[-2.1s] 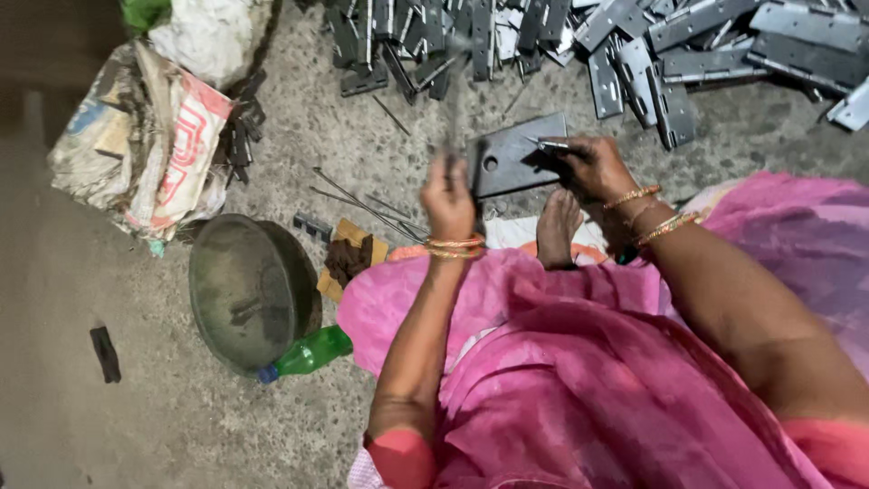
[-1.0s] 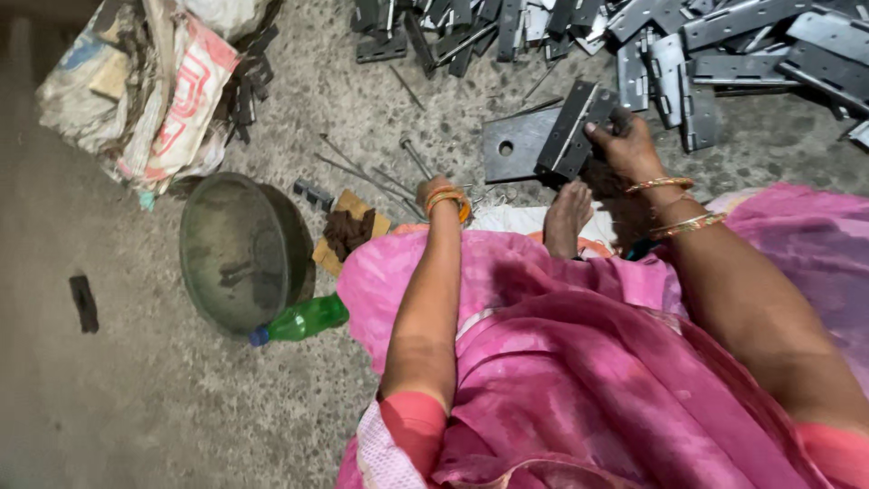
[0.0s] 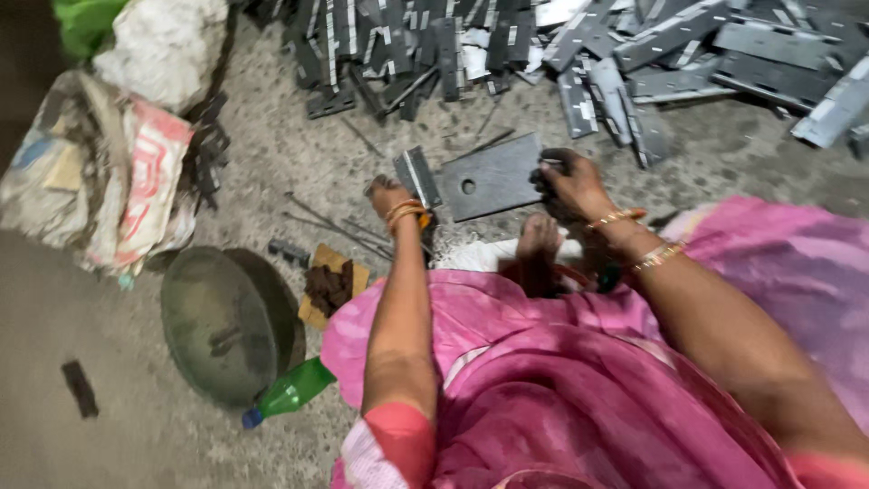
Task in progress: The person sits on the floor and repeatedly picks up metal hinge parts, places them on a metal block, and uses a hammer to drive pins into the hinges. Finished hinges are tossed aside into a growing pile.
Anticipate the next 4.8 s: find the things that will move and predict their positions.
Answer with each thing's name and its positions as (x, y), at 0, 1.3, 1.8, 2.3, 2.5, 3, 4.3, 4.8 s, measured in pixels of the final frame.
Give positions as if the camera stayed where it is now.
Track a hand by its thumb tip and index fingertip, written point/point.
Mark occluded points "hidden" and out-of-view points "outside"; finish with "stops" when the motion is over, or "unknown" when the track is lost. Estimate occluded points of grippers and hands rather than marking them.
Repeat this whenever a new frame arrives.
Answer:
long steel bolt used as a hammer: (397, 220) (397, 220) (397, 220) (397, 220) (397, 220) (380, 205) (504, 92) (482, 145)
steel hinge: (447, 57) (457, 84) (439, 112) (531, 141) (561, 135) (586, 142) (543, 147) (532, 162)
left hand: (389, 174)/(389, 170) (472, 92)/(465, 96) (457, 132)/(445, 126) (534, 162)/(521, 153) (559, 152)/(539, 143) (406, 196)/(406, 201) (503, 120)/(492, 92) (475, 163)/(472, 163)
right hand: (538, 164)/(536, 152) (542, 152)/(539, 141) (536, 152)/(531, 142) (536, 136)/(534, 144) (557, 123)/(554, 131) (568, 133)/(591, 115) (541, 159)/(553, 144) (533, 172)/(546, 158)

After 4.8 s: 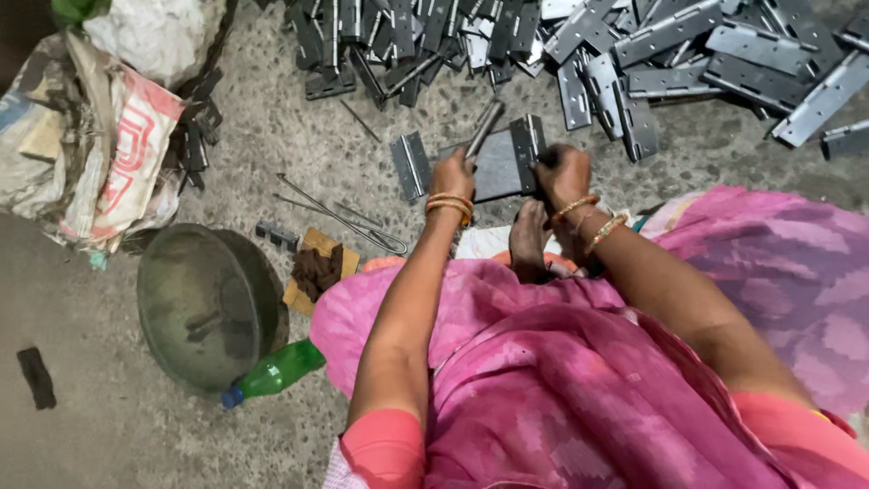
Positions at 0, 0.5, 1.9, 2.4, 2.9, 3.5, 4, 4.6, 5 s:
long steel bolt used as a hammer: (481, 133) (466, 150) (483, 143) (489, 178) (497, 163) (467, 167) (374, 202) stops
steel hinge: (528, 152) (529, 145) (512, 158) (530, 154) (533, 158) (527, 158) (519, 141) (446, 197) (402, 170)
left hand: (472, 152)/(468, 152) (467, 164)/(468, 162) (482, 169)/(472, 173) (475, 202)/(469, 202) (482, 195)/(473, 194) (461, 184)/(457, 192) (403, 194)/(407, 205) (459, 171)/(449, 171) (426, 181)/(414, 175)
right hand: (528, 163)/(541, 150) (523, 172)/(545, 142) (533, 164)/(550, 139) (548, 155)/(574, 152) (550, 156)/(575, 153) (550, 152)/(562, 152) (551, 135)/(556, 142) (507, 196)/(505, 182) (597, 148)/(591, 139)

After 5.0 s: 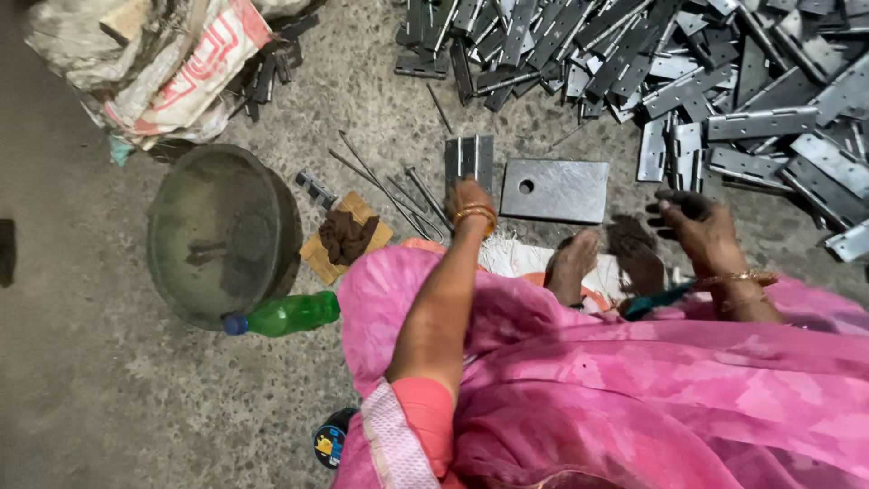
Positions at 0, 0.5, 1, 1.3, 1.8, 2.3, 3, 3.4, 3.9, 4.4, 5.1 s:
long steel bolt used as a hammer: (428, 198) (428, 198) (428, 198) (428, 198) (428, 198) (428, 198) (428, 198) (428, 198) (428, 198) (419, 185) (350, 171)
steel hinge: hidden hidden (507, 65) (521, 74) (459, 13) (544, 163) (603, 182) (594, 184) (596, 190) (583, 188) (582, 183)
left hand: (478, 185)/(468, 176) (496, 104)/(489, 73) (512, 125)/(479, 96) (515, 132)/(508, 140) (495, 66)/(475, 49) (536, 192)/(526, 184) (581, 193)/(573, 190) (575, 182)/(578, 186) (438, 204)/(428, 210) (430, 194)/(430, 207) (473, 162)/(464, 136)
right hand: (659, 205)/(653, 196) (619, 203)/(614, 199) (610, 205)/(609, 199) (607, 204)/(606, 197) (602, 202)/(602, 195) (593, 202)/(595, 197) (604, 186)/(605, 178) (611, 187)/(615, 186) (599, 192)/(599, 180) (590, 198)/(576, 180) (596, 200)/(583, 182)

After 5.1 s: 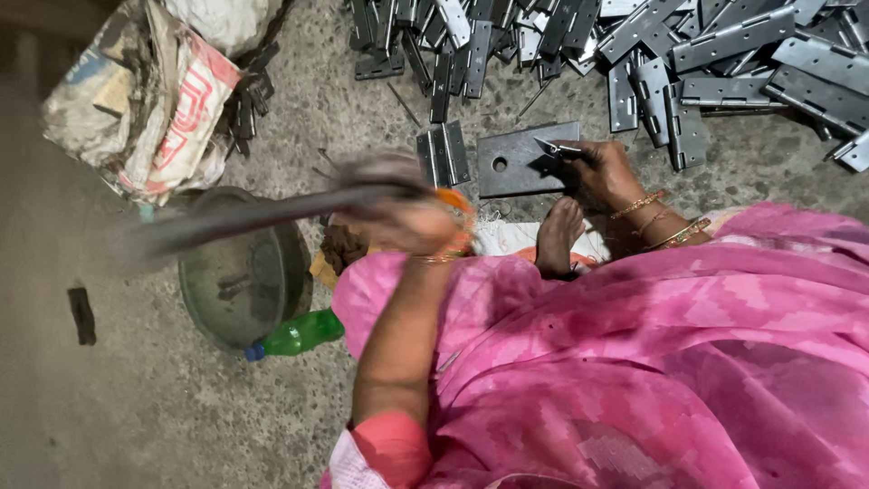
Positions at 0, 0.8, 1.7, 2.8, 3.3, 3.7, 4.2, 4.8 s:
long steel bolt used as a hammer: (258, 217) (503, 180) (521, 153) (408, 190) stops
steel hinge: (557, 148) (554, 148) (556, 149) (547, 173) (439, 151) (438, 160) stops
steel hinge: (477, 58) (477, 58) (477, 58) (477, 58) (477, 58) (477, 58) (478, 54) (440, 58)
left hand: (409, 165)/(397, 141) (496, 184)/(492, 162) (506, 192)/(503, 182) (534, 166)/(530, 162) (460, 169)/(453, 162) (487, 109)/(468, 90) (479, 88)/(464, 75) (438, 73)/(441, 71)
right hand: (574, 162)/(557, 147) (569, 163)/(552, 149) (575, 154)/(552, 145) (562, 168)/(567, 164) (573, 152)/(571, 148) (583, 154)/(579, 149) (580, 157)/(577, 151) (579, 152)/(580, 143)

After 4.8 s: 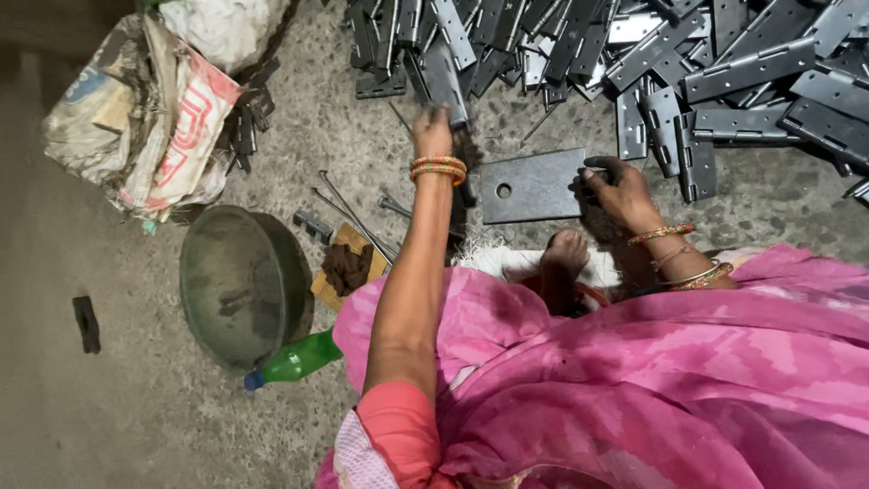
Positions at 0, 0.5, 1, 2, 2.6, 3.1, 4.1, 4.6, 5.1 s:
long steel bolt used as a hammer: (395, 206) (395, 206) (395, 206) (395, 206) (410, 216) (392, 195) (395, 181) (539, 182) (458, 224)
steel hinge: (443, 84) (507, 162) (581, 168) (593, 154) (569, 176) (564, 178) (562, 187) stops
left hand: (440, 96)/(444, 93) (507, 186)/(495, 178) (568, 197)/(551, 187) (457, 198)/(464, 203) (449, 219)/(430, 230) (418, 192)/(428, 193) (412, 181)/(405, 162) (519, 208)/(510, 198) (480, 210)/(476, 195)
right hand: (585, 176)/(586, 165) (585, 178)/(589, 166) (573, 165)/(574, 170) (596, 159)/(602, 150) (571, 182)/(562, 162) (574, 183)/(557, 163) (577, 189)/(555, 163) stops

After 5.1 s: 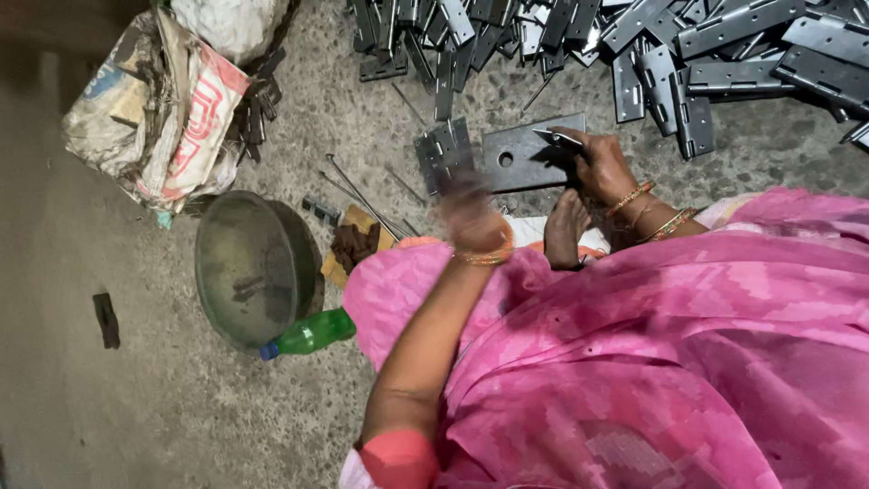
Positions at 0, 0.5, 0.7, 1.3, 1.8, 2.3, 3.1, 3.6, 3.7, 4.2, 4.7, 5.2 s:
long steel bolt used as a hammer: (459, 174) (349, 87) (438, 153) (417, 169) (409, 190) stops
steel hinge: (559, 137) (564, 139) (558, 137) (593, 133) (569, 128) (442, 156) (433, 165) stops
steel hinge: (443, 87) (443, 87) (443, 87) (443, 87) (443, 87) (443, 87) (443, 87) (445, 73) (444, 74) (481, 139) (563, 136) (560, 141)
left hand: (481, 170)/(477, 156) (410, 152)/(416, 143) (481, 170)/(474, 146) (452, 158)/(458, 164) (499, 116)/(501, 123) (492, 148)/(489, 146) (463, 106)/(445, 98) (457, 91)/(429, 81) (459, 87)/(431, 83) (493, 104)/(484, 113) (564, 159)/(543, 141) (552, 162)/(539, 154)
right hand: (576, 154)/(554, 130) (578, 152)/(556, 129) (576, 156)/(561, 134) (609, 108)/(614, 92) (601, 101)/(609, 97) (602, 129)/(598, 118) (602, 126)/(604, 113) (594, 133)/(598, 117) (590, 133)/(596, 117) (577, 136)/(583, 120) (567, 134)/(570, 129) (568, 140)/(573, 124)

